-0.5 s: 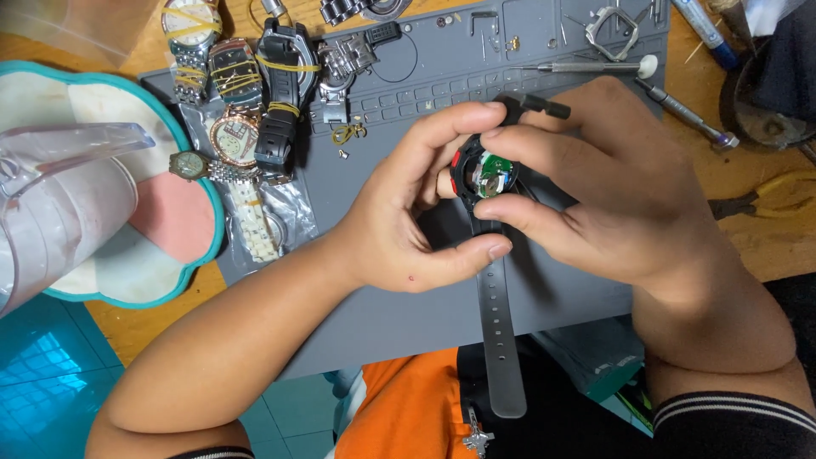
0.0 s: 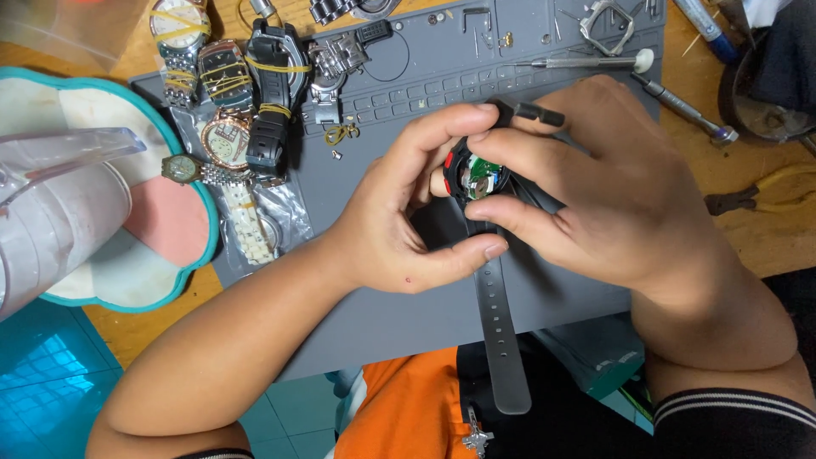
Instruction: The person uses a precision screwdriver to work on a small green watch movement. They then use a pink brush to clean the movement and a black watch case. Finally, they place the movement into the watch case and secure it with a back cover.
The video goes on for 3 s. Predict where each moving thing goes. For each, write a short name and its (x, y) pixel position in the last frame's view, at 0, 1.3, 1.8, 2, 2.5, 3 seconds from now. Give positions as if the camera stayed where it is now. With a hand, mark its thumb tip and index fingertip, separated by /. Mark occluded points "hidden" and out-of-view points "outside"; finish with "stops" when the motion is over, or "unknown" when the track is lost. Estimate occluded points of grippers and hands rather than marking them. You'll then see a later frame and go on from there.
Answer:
black watch case with strap: (478, 210) (472, 209) (476, 214) (476, 212) (453, 192) (463, 200)
green watch movement: (485, 177) (476, 172) (476, 176) (476, 174) (457, 158) (468, 165)
left hand: (496, 246)/(486, 117) (493, 242)/(479, 117) (497, 241)/(486, 120) (494, 232)/(487, 118) (459, 202)/(460, 105) (469, 206)/(480, 117)
right hand: (471, 198)/(486, 144) (480, 194)/(501, 154) (473, 181)/(479, 163) (474, 178)/(480, 161) (534, 145)/(543, 97) (482, 175)/(512, 93)

